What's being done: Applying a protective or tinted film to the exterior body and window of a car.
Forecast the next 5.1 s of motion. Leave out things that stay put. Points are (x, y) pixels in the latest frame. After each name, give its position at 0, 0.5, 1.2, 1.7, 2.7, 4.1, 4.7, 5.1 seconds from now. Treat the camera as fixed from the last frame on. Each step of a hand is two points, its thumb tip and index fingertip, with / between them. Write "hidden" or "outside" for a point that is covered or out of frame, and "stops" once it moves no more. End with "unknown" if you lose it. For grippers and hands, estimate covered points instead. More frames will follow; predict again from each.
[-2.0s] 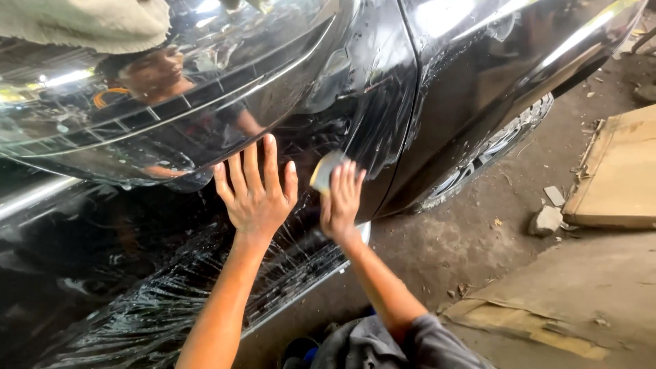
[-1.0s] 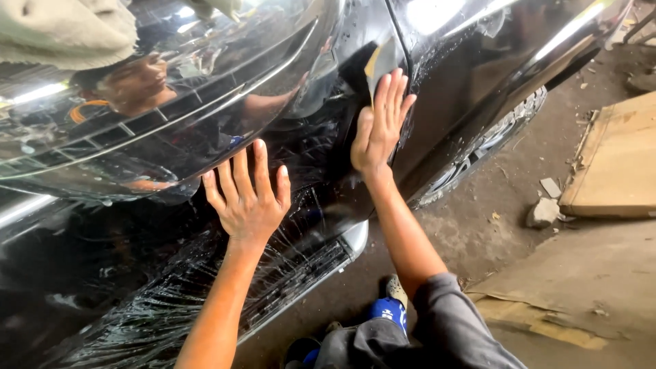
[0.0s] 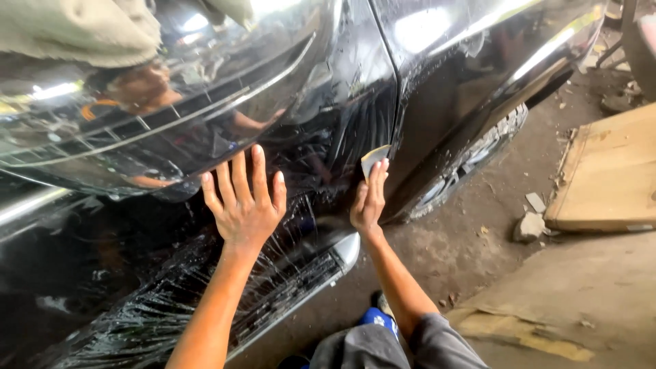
gray and yellow sandpaper pad: (375, 163) (382, 118) (318, 181) (325, 121) (311, 179) (367, 71) (411, 227) (412, 245)
left hand: (276, 173)/(255, 146) (275, 174)/(253, 147) (274, 174)/(251, 147) (271, 176)/(250, 151) (271, 175)/(246, 146) (277, 174)/(253, 145) (386, 148)/(402, 96) (369, 205)/(393, 170)
right hand: (366, 175)/(379, 154) (368, 151)/(385, 126) (315, 197)/(328, 172) (327, 139)/(338, 107) (310, 197)/(324, 172) (365, 117)/(385, 87) (417, 231)/(412, 230) (407, 249)/(414, 246)

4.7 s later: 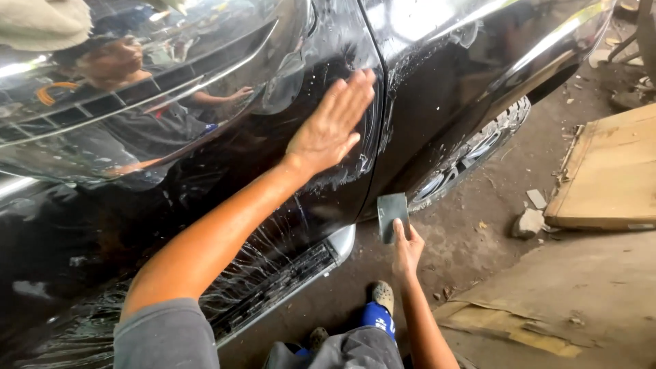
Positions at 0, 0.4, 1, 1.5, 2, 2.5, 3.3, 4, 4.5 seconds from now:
gray and yellow sandpaper pad: (393, 217) (394, 235) (320, 157) (333, 121) (347, 80) (352, 154) (329, 167) (351, 80) (307, 162)
left hand: (361, 138)/(374, 84) (349, 196)/(372, 160) (253, 165)/(246, 131) (251, 168)/(244, 134) (249, 169)/(241, 136) (248, 168)/(239, 136) (244, 164)/(235, 131) (243, 164)/(234, 131) (240, 163)/(230, 129)
right hand: (398, 222)/(394, 221) (389, 239)/(397, 235) (298, 169)/(329, 137) (305, 139)/(332, 108) (323, 109)/(354, 79) (329, 161)/(353, 139) (306, 176)/(333, 155) (327, 105)/(359, 74) (283, 188)/(306, 163)

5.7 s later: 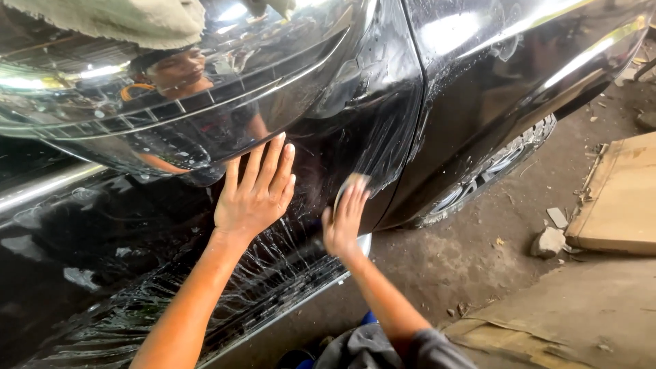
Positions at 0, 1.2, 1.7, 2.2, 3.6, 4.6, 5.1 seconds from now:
gray and yellow sandpaper pad: (352, 190) (419, 144) (422, 174) (460, 175) (421, 131) (389, 133) (375, 131)
left hand: (292, 176)/(289, 143) (396, 112)/(400, 65) (470, 84)/(468, 29) (401, 182)/(425, 155) (422, 118)/(391, 141) (378, 124)/(335, 152) (370, 121)/(324, 147)
right hand: (329, 209)/(354, 187) (390, 165)/(413, 140) (417, 191)/(411, 167) (463, 177)/(459, 183) outside outside outside

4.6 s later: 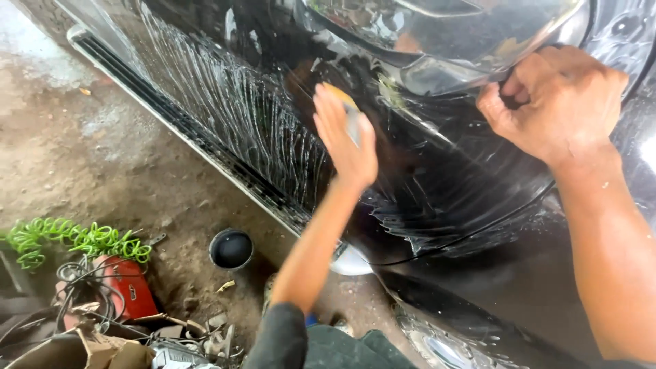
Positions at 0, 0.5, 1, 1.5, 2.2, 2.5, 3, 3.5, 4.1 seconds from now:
gray and yellow sandpaper pad: (344, 111) (326, 81) (338, 91) (359, 139) (352, 111) (404, 194) (418, 153) (315, 63) (334, 60)
left hand: (363, 114)/(324, 89) (353, 96)/(317, 69) (362, 106)/(327, 74) (384, 149)/(346, 121) (371, 125)/(338, 94) (426, 211)/(397, 182) (441, 183)/(412, 143) (335, 76)/(308, 46) (414, 199)/(392, 167)
right hand: (507, 91)/(522, 103) (504, 91)/(525, 106) (507, 90)/(522, 107) (490, 81)/(513, 97) (496, 87)/(505, 101) (499, 87)/(508, 103) (493, 87)/(513, 107) (490, 92)/(509, 109) (498, 85)/(522, 106)

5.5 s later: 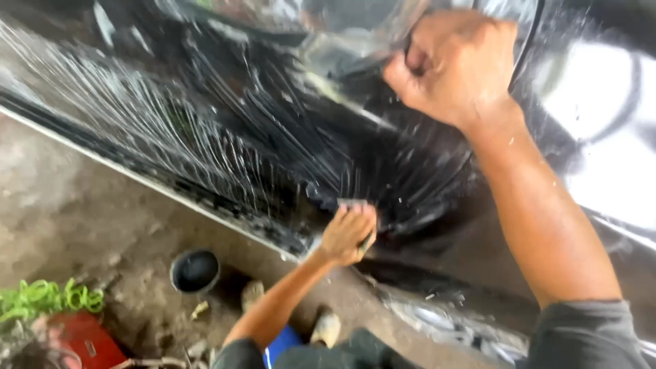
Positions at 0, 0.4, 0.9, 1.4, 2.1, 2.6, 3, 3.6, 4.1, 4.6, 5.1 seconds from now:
gray and yellow sandpaper pad: (358, 218) (372, 214) (362, 196) (258, 101) (270, 119) (146, 50) (181, 98) outside (72, 120) (123, 123) (175, 125)
left hand: (378, 225)/(376, 202) (381, 228)/(389, 212) (379, 216)/(381, 194) (283, 108)/(240, 83) (308, 140)/(279, 108) (192, 76)/(161, 46) (213, 121)/(196, 90) (45, 39)/outside (70, 122)/(97, 120) (145, 72)/(158, 45) (173, 77)/(181, 52)
right hand: (407, 54)/(427, 68) (418, 56)/(427, 67) (408, 62)/(424, 76) (414, 62)/(431, 75) (406, 70)/(415, 69) (442, 152)/(445, 145) (409, 171)/(438, 172) (280, 147)/(309, 182) (80, 131)/(137, 122) (284, 148)/(311, 161) (249, 124)/(270, 139)

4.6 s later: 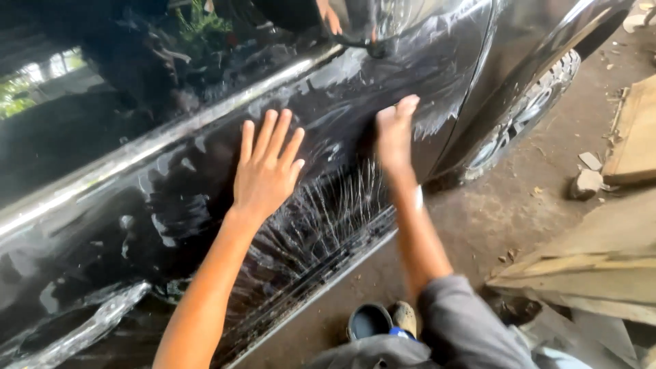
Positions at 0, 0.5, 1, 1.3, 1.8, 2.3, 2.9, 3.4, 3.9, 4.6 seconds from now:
gray and yellow sandpaper pad: (326, 216) (348, 172) (367, 133) (398, 121) (389, 136) (381, 131) (372, 125) (355, 155) (407, 113) (345, 161)
left hand: (301, 165)/(298, 131) (307, 153)/(310, 119) (315, 158)/(311, 120) (316, 162)/(312, 124) (314, 162)/(310, 123) (319, 160)/(310, 124) (321, 167)/(309, 127) (318, 165)/(303, 131) (315, 166)/(303, 138) (313, 163)/(310, 132)
right hand: (387, 110)/(401, 99) (353, 131)/(383, 110) (356, 142)/(383, 118) (384, 133)/(410, 116) (381, 146)/(403, 124) (394, 128)/(418, 107) (359, 139)/(376, 121) (343, 162)/(365, 137) (379, 142)/(392, 116) (328, 181)/(345, 152)

